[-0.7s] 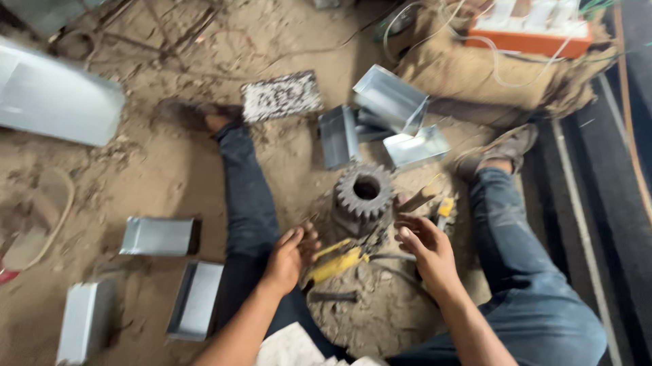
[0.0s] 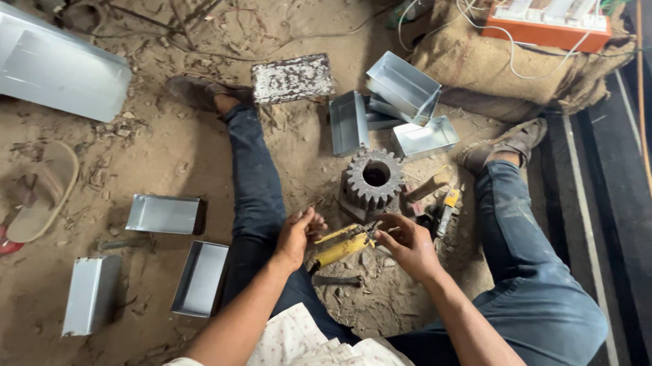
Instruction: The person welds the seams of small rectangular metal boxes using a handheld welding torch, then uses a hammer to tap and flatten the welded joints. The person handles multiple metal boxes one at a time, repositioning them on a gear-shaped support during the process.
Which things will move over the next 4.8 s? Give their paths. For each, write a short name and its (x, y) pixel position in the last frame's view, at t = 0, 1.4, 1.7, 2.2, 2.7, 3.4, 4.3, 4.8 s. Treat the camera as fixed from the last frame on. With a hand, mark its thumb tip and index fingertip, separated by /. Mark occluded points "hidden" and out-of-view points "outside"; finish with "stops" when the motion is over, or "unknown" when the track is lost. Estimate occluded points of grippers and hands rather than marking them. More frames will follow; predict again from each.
small rectangular metal box: (201, 279) (201, 279) (201, 279) (201, 279) (201, 279) (201, 267) (223, 202) (364, 203)
thin welding filler rod: (351, 234) (333, 232) (340, 229) (327, 234) (325, 237) (338, 234) (365, 225) (449, 179)
left hand: (311, 210)/(315, 218) (306, 208)/(316, 217) (309, 210)/(319, 217) (304, 210)/(310, 222) (215, 191)/(216, 187) (175, 268)/(175, 266) (200, 212)/(204, 212) (356, 215)/(368, 225)
right hand: (376, 235)/(376, 217) (350, 239)/(351, 227) (358, 230)/(364, 190) (344, 235)/(344, 224) (346, 235)/(348, 222) (358, 238)/(358, 226) (389, 232)/(385, 217) (482, 195)/(477, 191)

